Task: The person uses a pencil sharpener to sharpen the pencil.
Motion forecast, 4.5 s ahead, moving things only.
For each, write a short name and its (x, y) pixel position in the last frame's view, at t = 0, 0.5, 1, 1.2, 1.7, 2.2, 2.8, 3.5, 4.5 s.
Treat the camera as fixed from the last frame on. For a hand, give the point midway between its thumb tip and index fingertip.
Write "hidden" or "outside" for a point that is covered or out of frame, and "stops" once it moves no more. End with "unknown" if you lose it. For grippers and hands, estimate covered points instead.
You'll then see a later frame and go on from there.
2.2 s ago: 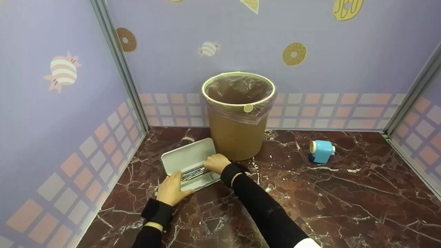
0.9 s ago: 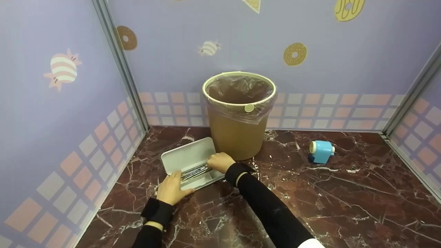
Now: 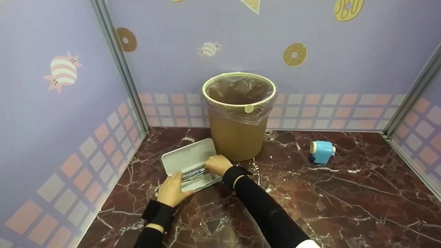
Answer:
teal wooden pencil: (194, 174) (199, 169) (215, 166) (220, 165) (234, 166) (251, 166) (259, 169) (262, 179) (260, 184)
left hand: (186, 179) (186, 179) (187, 179) (192, 177) (218, 168) (249, 167) (261, 171) (257, 174) (250, 183)
right hand: (208, 167) (216, 163) (226, 163) (228, 165) (242, 171) (253, 176) (259, 180) (262, 181) (265, 180)

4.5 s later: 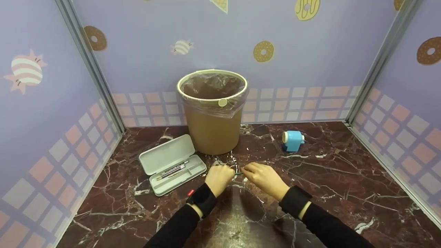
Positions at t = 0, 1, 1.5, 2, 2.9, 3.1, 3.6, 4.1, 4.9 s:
blue hand-crank pencil sharpener: (293, 141) (293, 141) (293, 141) (293, 141) (292, 141) (292, 142) (283, 155) (266, 173) (253, 182)
right hand: (241, 169) (245, 170) (272, 151) (292, 135) (292, 136) (292, 137) (282, 150) (265, 169) (251, 178)

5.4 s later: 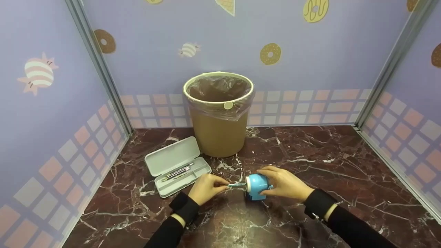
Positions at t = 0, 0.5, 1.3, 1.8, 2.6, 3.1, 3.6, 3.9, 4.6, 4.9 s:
left hand: (226, 183) (227, 184) (228, 183) (230, 183) (235, 182) (236, 182) (236, 182) (243, 179) (254, 185) (252, 186)

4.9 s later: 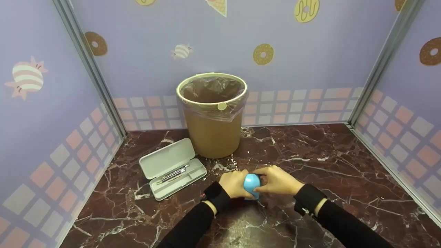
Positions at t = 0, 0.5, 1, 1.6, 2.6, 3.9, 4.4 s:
right hand: (250, 180) (251, 179) (267, 188) (267, 182) (262, 170) (262, 193) (265, 195)

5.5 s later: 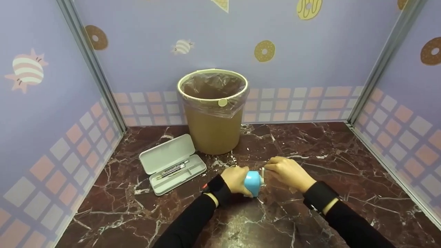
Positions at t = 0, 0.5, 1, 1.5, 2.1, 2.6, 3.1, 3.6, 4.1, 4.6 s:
right hand: (263, 168) (261, 167) (259, 174) (261, 185) (263, 194) (266, 190) (269, 185) (267, 170) (262, 165) (261, 174)

